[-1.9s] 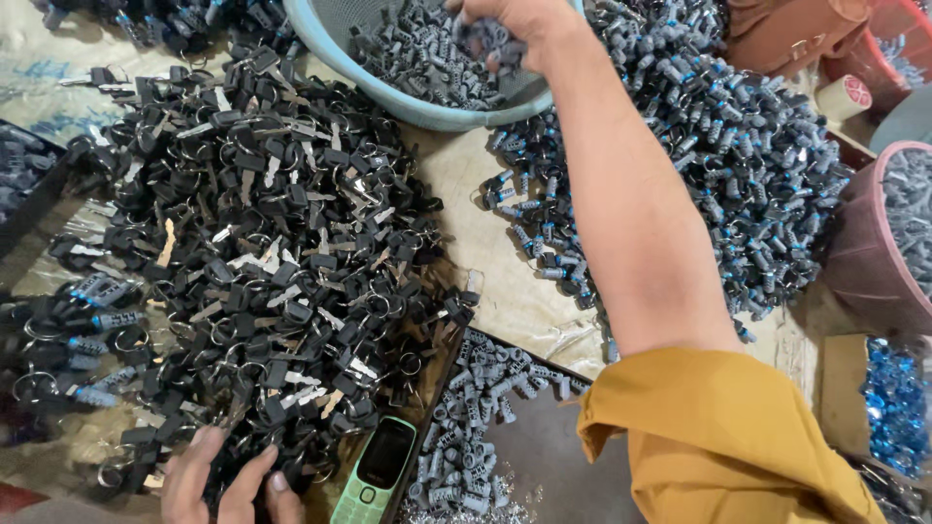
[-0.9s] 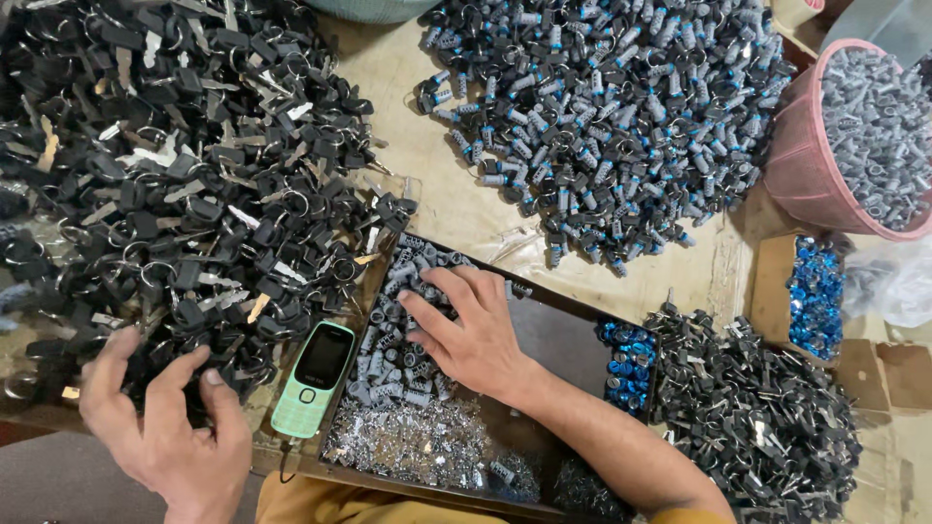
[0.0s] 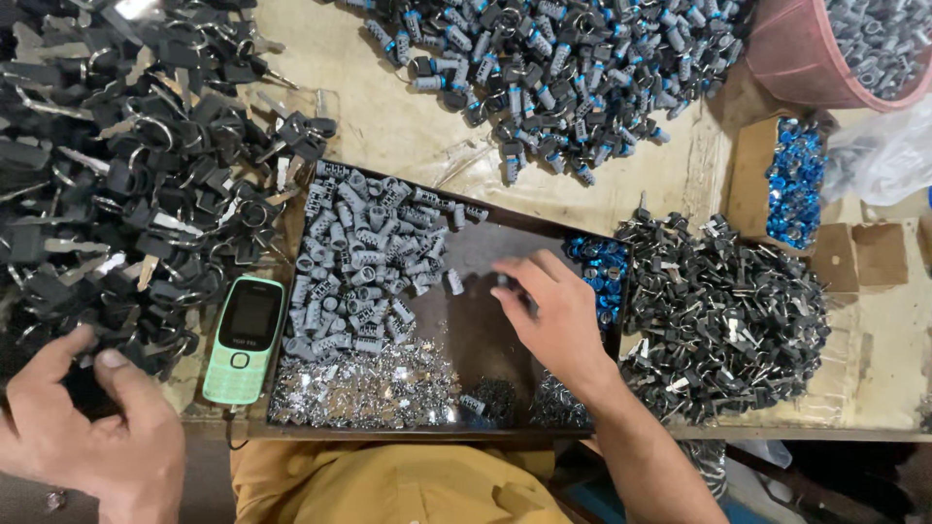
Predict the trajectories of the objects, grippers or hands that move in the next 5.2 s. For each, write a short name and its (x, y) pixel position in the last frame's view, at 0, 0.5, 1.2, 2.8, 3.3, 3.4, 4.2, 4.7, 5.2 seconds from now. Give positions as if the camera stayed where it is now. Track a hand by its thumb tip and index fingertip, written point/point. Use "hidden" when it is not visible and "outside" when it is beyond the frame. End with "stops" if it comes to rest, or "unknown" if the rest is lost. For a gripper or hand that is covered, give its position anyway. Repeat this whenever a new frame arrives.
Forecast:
left hand: (109, 368)/(80, 350) (132, 418)/(76, 383) (173, 429)/(107, 371) (208, 353)/(162, 334) (233, 375)/(197, 365) (237, 375)/(201, 365) (240, 370)/(195, 361) (242, 371)/(188, 360) (243, 368)/(183, 359)
right hand: (499, 294)/(500, 269) (482, 427)/(480, 397) (479, 384)/(471, 362) outside unknown

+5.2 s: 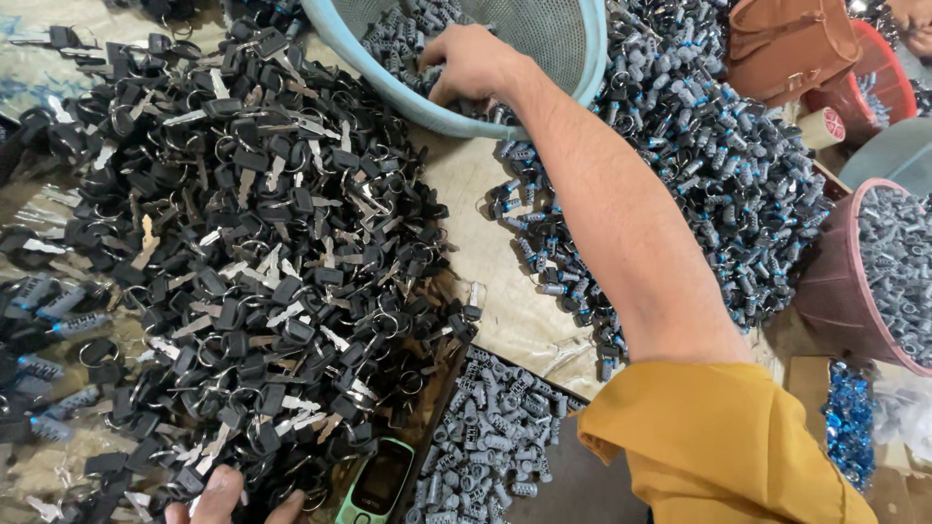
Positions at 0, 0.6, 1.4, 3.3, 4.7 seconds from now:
handful of gray lock cylinders: (459, 80) (556, 272) (503, 434) hidden hidden
handful of gray lock cylinders: hidden hidden hidden (480, 86) (552, 205)
left hand: (287, 491)/(243, 471) (293, 508)/(283, 496) (288, 492)/(281, 474) unknown
right hand: (441, 107)/(427, 70) (556, 300)/(525, 269) (456, 475)/(458, 413) (464, 124)/(455, 86) (544, 206)/(515, 179)

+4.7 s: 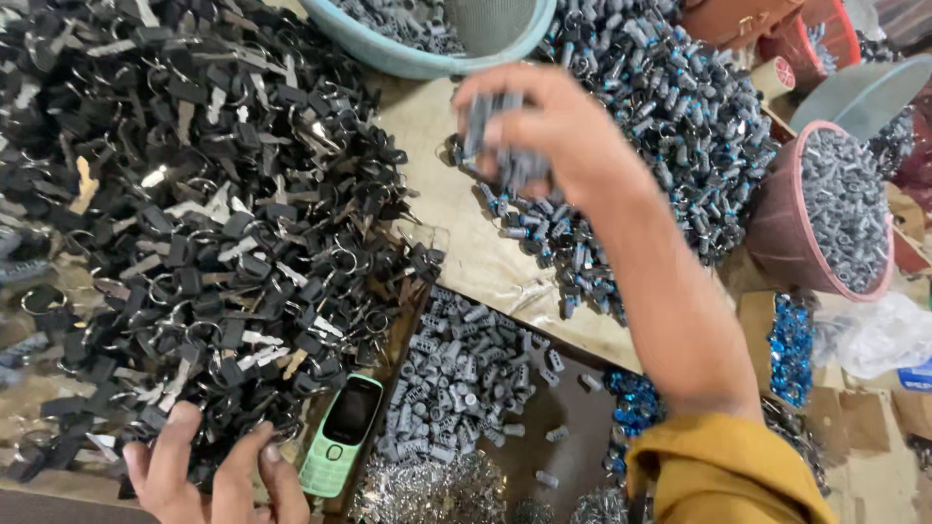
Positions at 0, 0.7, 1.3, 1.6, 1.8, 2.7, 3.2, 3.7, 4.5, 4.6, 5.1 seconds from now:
handful of gray lock cylinders: (505, 141) (470, 369) hidden hidden hidden hidden hidden hidden hidden hidden hidden
handful of gray lock cylinders: hidden hidden hidden hidden hidden hidden hidden (434, 44) (416, 39) (423, 6) (586, 232)
left hand: (267, 455)/(259, 441) (345, 449)/(333, 422) (459, 413)/(430, 324) (471, 420)/(444, 326) (483, 400)/(462, 305) (356, 436)/(290, 335) (209, 408)/(200, 390) (259, 420)/(206, 379) (247, 421)/(202, 383) (247, 418)/(201, 382) (347, 327)/(330, 279)
right hand: (497, 142)/(469, 116) (432, 390)/(438, 350) (431, 413)/(449, 336) (442, 418)/(460, 330) (503, 408)/(547, 322) (522, 294)/(556, 231) outside (412, 84)/(402, 38) (402, 58)/(387, 44) (406, 22)/(391, 13) (583, 231)/(568, 215)

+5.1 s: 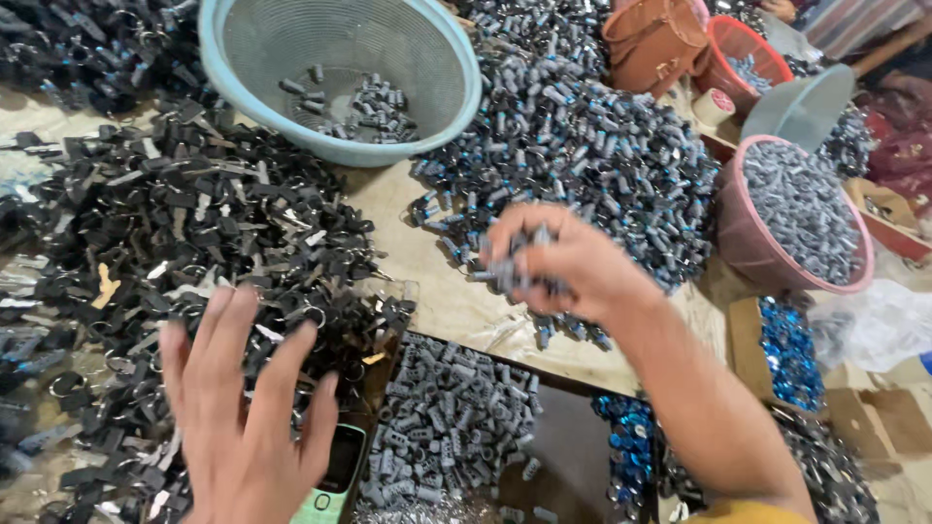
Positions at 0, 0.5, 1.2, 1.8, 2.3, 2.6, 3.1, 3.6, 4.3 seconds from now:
light blue mesh basket: (341, 70) (385, 67) (394, 56) (409, 186) (409, 186) (409, 186) hidden hidden hidden
handful of gray lock cylinders: (524, 265) (482, 465) (471, 466) hidden hidden hidden hidden hidden hidden
left hand: (323, 378)/(301, 335) (358, 143)/(363, 124) (407, 178)/(396, 119) (405, 501)/(390, 461) outside/(475, 491) outside/(504, 494) (490, 490)/(499, 463) outside/(523, 512) (503, 508)/(516, 487)
right hand: (521, 265)/(507, 253) (470, 482)/(466, 457) (432, 495)/(452, 451) (440, 491)/(446, 444) (592, 467)/(594, 447) (539, 513)/(545, 496) (541, 472)/(542, 460) (538, 480)/(540, 467) (571, 427)/(571, 413)

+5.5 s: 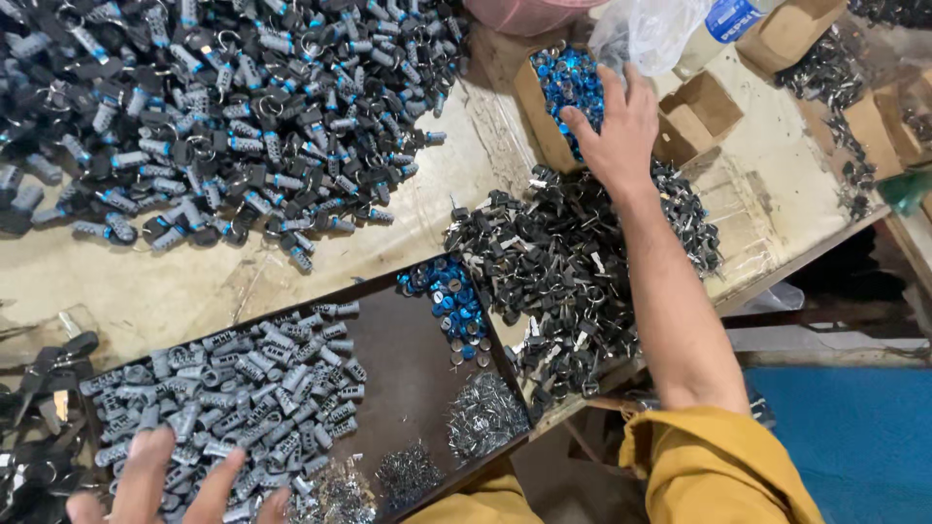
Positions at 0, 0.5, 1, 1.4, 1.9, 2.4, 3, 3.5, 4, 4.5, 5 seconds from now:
handful of shiny blue caps: hidden hidden hidden hidden (574, 105) (578, 98) (588, 76) (603, 64) (621, 91) (417, 276) (406, 284)
right hand: (560, 110)/(599, 63) (539, 85)/(550, 54) (556, 91)/(576, 73) (546, 101)/(577, 76) (550, 102)/(580, 75) (553, 101)/(580, 74) (574, 82)/(587, 57) (589, 64)/(594, 46) (628, 66)/(619, 49) (415, 296)/(393, 263) (403, 325)/(384, 287)

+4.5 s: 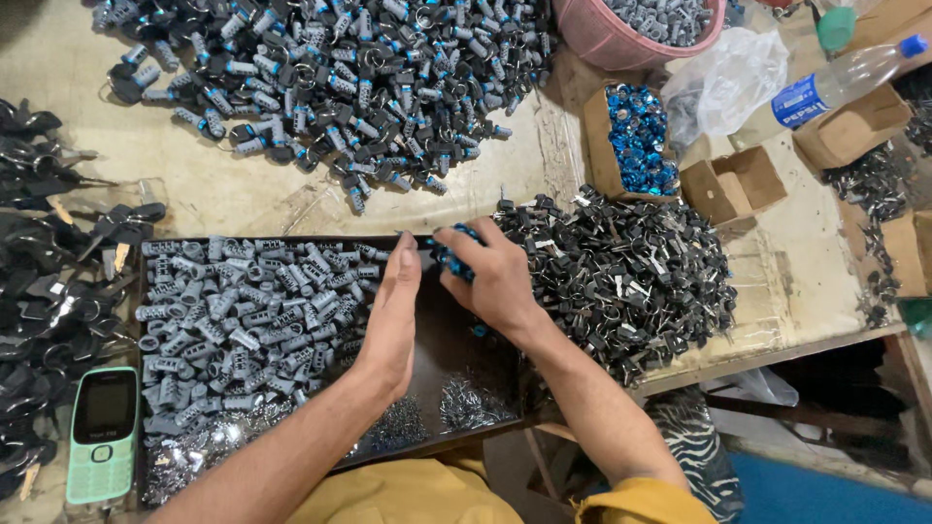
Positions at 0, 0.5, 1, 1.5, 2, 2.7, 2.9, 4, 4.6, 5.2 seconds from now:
handful of shiny blue caps: (457, 253) (444, 259) (443, 269) (445, 276) (456, 275) hidden hidden hidden hidden hidden
handful of shiny blue caps: hidden hidden hidden hidden hidden hidden (639, 124) (637, 140) (653, 129) (682, 145)
left hand: (405, 259)/(409, 238) (403, 263)/(408, 242) (410, 268)/(415, 246) (412, 267)/(416, 244) (407, 273)/(409, 250) (405, 278)/(403, 255) (405, 279)/(404, 257) (412, 279)/(406, 253) (417, 284)/(408, 253) (460, 306)/(436, 251)
right hand: (449, 272)/(440, 235) (429, 296)/(425, 254) (434, 313)/(429, 262) (439, 312)/(448, 243) (615, 147)/(639, 125) (607, 101)/(621, 83) (626, 122)/(637, 114) (611, 138)/(629, 127) (643, 121)/(648, 113) (693, 115)/(692, 105)

